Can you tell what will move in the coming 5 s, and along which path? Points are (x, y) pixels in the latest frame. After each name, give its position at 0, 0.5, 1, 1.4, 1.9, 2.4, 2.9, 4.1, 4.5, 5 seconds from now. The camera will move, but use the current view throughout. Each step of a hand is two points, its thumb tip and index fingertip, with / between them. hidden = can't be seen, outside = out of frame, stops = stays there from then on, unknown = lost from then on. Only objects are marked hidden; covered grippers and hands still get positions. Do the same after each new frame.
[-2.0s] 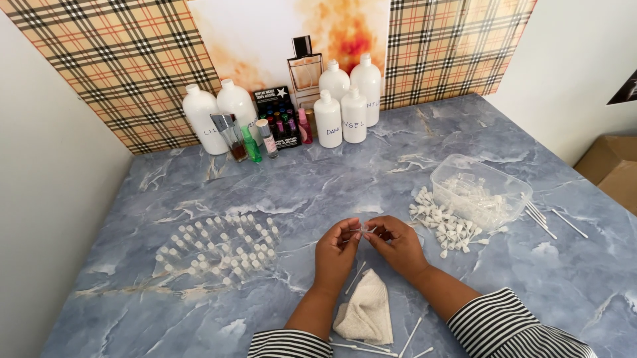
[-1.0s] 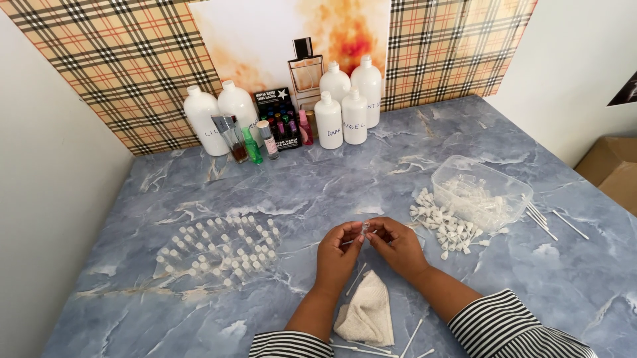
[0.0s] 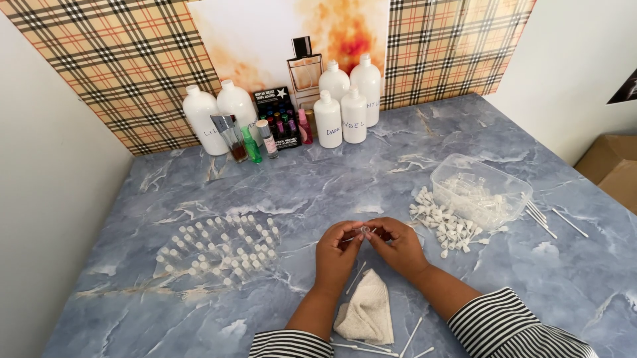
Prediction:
right hand: (367, 233)/(365, 224) (370, 231)/(367, 221) (367, 232)/(364, 223) (368, 231)/(365, 222) (366, 232)/(367, 222) (366, 234)/(366, 229) (368, 233)/(365, 227) (384, 229)/(382, 222) (376, 247)/(372, 237) (375, 242)/(374, 231)

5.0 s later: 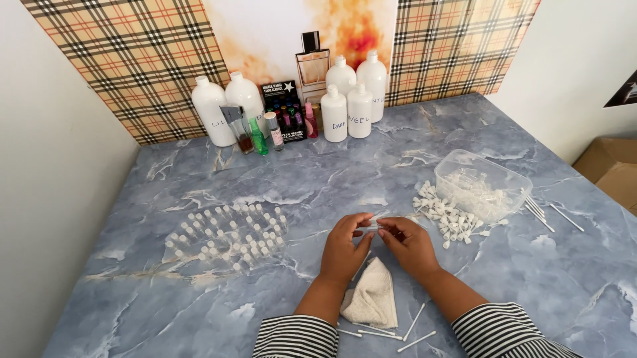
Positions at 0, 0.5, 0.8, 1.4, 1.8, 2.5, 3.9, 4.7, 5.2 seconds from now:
small clear glass vial: (373, 224) (377, 219) (376, 219) (374, 226) (375, 227) (357, 219) (353, 215) (378, 223) (370, 222)
off-white cloth: (371, 296) (371, 296) (371, 296) (371, 296) (371, 296) (371, 296) (371, 296) (381, 247) (382, 245)
white cotton swab: (361, 266) (361, 266) (361, 266) (361, 266) (361, 266) (360, 265) (380, 259) stops
left hand: (373, 232)/(371, 215) (373, 233)/(369, 213) (374, 236)/(372, 213) (372, 234)/(370, 210) (372, 232)/(368, 210) (362, 225)/(360, 213) (355, 222)/(354, 210) (378, 232)/(376, 217) (372, 228)/(369, 215)
right hand: (380, 231)/(379, 221) (384, 228)/(384, 216) (384, 230)/(385, 216) (377, 232)/(377, 225) (378, 231)/(376, 224) (371, 257)/(366, 252) (366, 265)/(365, 248) (392, 222)/(390, 215) (382, 227)/(377, 216)

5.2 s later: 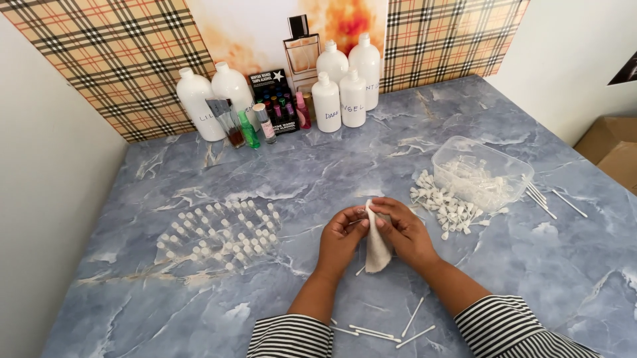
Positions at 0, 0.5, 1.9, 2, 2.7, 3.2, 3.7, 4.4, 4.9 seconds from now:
right hand: (377, 220)/(372, 209) (384, 215)/(384, 204) (375, 220)/(374, 213) (374, 220)/(374, 212) (377, 218)/(376, 213) (379, 217)/(375, 212) (376, 219)/(374, 212) stops

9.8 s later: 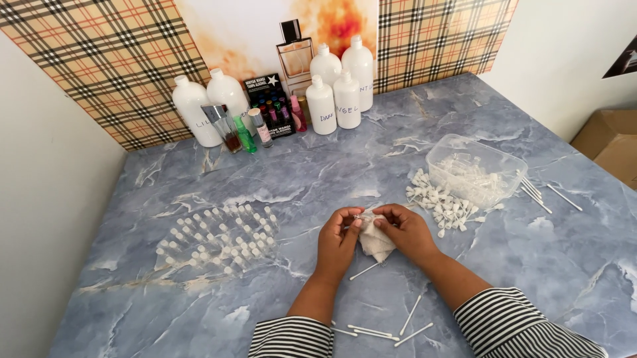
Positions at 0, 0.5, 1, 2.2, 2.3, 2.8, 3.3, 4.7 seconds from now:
small clear glass vial: (362, 217) (349, 215) (351, 218) (358, 225) stops
white cotton swab: (365, 270) (365, 270) (363, 240) (372, 223) stops
left hand: (358, 220)/(360, 211) (344, 213)/(349, 204) (354, 220)/(355, 204) (367, 227)/(366, 209) stops
right hand: (375, 222)/(374, 212) (360, 262)/(361, 254) (363, 242)/(364, 243) (382, 221)/(378, 220) stops

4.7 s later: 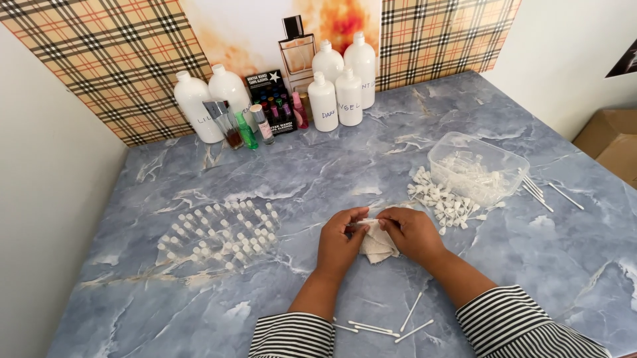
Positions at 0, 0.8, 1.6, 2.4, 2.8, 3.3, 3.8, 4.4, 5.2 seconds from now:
off-white cloth: (378, 242) (378, 242) (378, 242) (378, 242) (378, 242) (378, 242) (378, 242) (376, 272) (379, 275)
white cotton swab: (376, 221) (375, 221) (379, 223) (380, 222) (380, 223) (382, 223) (389, 206) (382, 224) (372, 250)
left hand: (369, 226)/(368, 209) (369, 226)/(368, 209) (370, 228)/(370, 212) (371, 228)/(370, 211) (371, 228)/(370, 211) (372, 229)/(372, 213) (366, 223)/(362, 207) (359, 218)/(354, 204) (366, 231)/(364, 218)
right hand: (381, 219)/(377, 219) (379, 219)/(376, 217) (382, 222)/(379, 222) (384, 222)/(382, 224) (384, 223)/(382, 225) (382, 224)/(381, 225) (396, 209)/(392, 207) (375, 254)/(374, 249) (376, 236)/(372, 224)

